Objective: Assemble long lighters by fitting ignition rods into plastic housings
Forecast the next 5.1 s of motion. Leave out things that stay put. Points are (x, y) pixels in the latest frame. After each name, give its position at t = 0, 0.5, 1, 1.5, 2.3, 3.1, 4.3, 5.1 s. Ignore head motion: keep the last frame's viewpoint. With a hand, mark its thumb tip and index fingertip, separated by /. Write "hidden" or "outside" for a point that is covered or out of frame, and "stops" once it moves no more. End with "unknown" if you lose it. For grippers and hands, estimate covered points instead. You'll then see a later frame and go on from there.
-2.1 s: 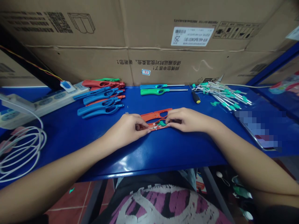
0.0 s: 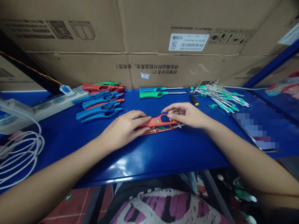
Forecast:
orange long lighter body: (158, 130) (156, 129) (157, 129) (156, 128) (155, 127) (155, 121) (151, 124) (153, 124)
left hand: (148, 127)/(152, 121) (149, 134)/(152, 129) (149, 135)/(151, 130) (150, 130)/(151, 128) (153, 133)/(149, 127) (150, 129)/(149, 125) (150, 130)/(142, 134) (148, 130)/(143, 129)
right hand: (166, 117)/(162, 114) (165, 131)/(161, 124) (165, 132)/(161, 125) (163, 131)/(166, 130) (163, 130)/(160, 126) (168, 121)/(165, 122) (164, 125)/(164, 122) (167, 124)/(167, 124)

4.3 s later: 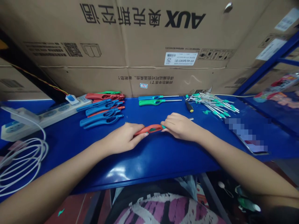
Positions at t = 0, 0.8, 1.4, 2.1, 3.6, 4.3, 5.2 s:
orange long lighter body: (149, 129) (152, 130) (156, 131) (158, 134) stops
black and yellow screwdriver: (189, 106) (189, 106) (189, 106) (201, 96) (168, 108) (169, 109) (166, 116)
left hand: (148, 135)/(141, 139) (147, 135)/(143, 134) (147, 137)/(150, 129) (147, 141)/(152, 136) (154, 137)/(153, 127) (151, 133)/(151, 135) (157, 145)/(156, 146)
right hand: (162, 130)/(162, 128) (164, 129)/(165, 129) (169, 131)/(172, 126) (192, 93)/(192, 93) (178, 93)/(171, 103) (176, 92)/(173, 104) (166, 108)/(163, 104)

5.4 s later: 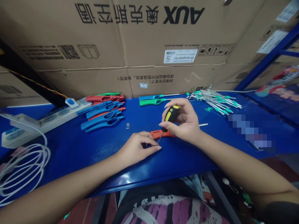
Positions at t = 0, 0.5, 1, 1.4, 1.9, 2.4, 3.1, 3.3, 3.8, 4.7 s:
black and yellow screwdriver: (171, 116) (163, 119) (168, 113) (168, 111) (167, 113) (167, 115) (160, 116) (155, 113) (159, 114) (158, 119)
left hand: (161, 148)/(162, 149) (161, 149)/(161, 150) (161, 148)/(161, 135) (155, 139)/(157, 131) (156, 141)/(158, 133) (157, 141)/(159, 134) (157, 142)/(159, 134) (158, 142)/(159, 134) (157, 142)/(160, 133) (157, 143)/(163, 134)
right hand: (161, 125)/(166, 106) (160, 134)/(154, 107) (161, 125)/(160, 99) (161, 120)/(165, 94) (160, 123)/(162, 98) (160, 125)/(163, 100) (155, 128)/(152, 105) (150, 120)/(148, 103) (161, 110)/(152, 100) (162, 117)/(149, 105)

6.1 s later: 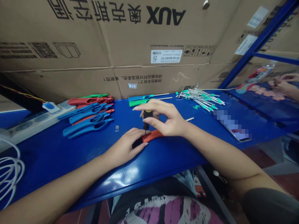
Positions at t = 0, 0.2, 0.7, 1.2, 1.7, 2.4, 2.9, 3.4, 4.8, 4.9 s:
orange long lighter body: (154, 136) (154, 135) (155, 135) (154, 135) (155, 135) (154, 136) (154, 136) (152, 137) (142, 95) (142, 96)
black and yellow screwdriver: (147, 120) (148, 118) (149, 119) (146, 122) (148, 118) (143, 123) (142, 121) (144, 117) (179, 102) (179, 103)
left hand: (147, 143)/(152, 135) (148, 143)/(152, 134) (147, 143)/(151, 134) (148, 143)/(150, 137) (148, 144)/(152, 135) (147, 143)/(150, 136) (147, 144)/(151, 136) (146, 143)/(150, 134) (135, 98)/(137, 96) (135, 98)/(136, 96)
right hand: (146, 119)/(137, 109) (152, 115)/(136, 105) (145, 123)/(139, 112) (149, 122)/(134, 116) (145, 121)/(139, 110) (142, 124)/(135, 120) (145, 121)/(133, 117) (144, 116)/(138, 109) (177, 107)/(174, 104) (177, 107)/(175, 104)

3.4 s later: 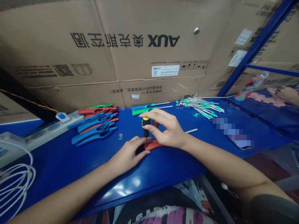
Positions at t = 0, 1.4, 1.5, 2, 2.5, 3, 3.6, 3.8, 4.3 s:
orange long lighter body: (154, 144) (144, 105) stops
black and yellow screwdriver: (146, 126) (179, 111) (179, 111) (181, 110) hidden hidden (185, 112) stops
red housing half: (92, 111) (92, 111) (92, 111) (92, 111) (103, 109) (111, 100) (152, 131) (153, 134) (150, 134)
red housing half: hidden hidden hidden hidden hidden (111, 99) (150, 128) (155, 132) (149, 129)
left hand: (148, 151)/(152, 142) (137, 107)/(139, 106) (138, 107)/(139, 106) (130, 105)/(130, 102) (110, 112)/(102, 115) (114, 103)/(110, 106) (164, 140)/(165, 138) (151, 138)/(153, 125) (148, 138)/(150, 128)
right hand: (146, 125)/(140, 118) (178, 115)/(175, 112) (178, 115)/(175, 112) (180, 114)/(179, 111) (175, 110)/(174, 111) (172, 109)/(169, 110) (165, 140)/(162, 134) (164, 139)/(164, 138) (161, 131)/(165, 129)

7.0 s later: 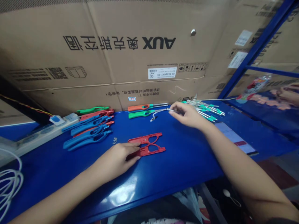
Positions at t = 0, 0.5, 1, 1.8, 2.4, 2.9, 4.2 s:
ignition rod with wires: (169, 110) (154, 132) (156, 145) (160, 149) (160, 149) (160, 149) (158, 150)
left hand: (139, 157)/(144, 152) (135, 147)/(136, 138) (139, 147)/(142, 146) (142, 151)/(146, 148) (143, 158)/(147, 150) stops
right hand: (170, 114)/(171, 113) (157, 135)/(156, 133) (162, 144)/(159, 147) (166, 149)/(167, 150) (166, 148)/(168, 150) (169, 145)/(171, 151) (167, 144)/(170, 151)

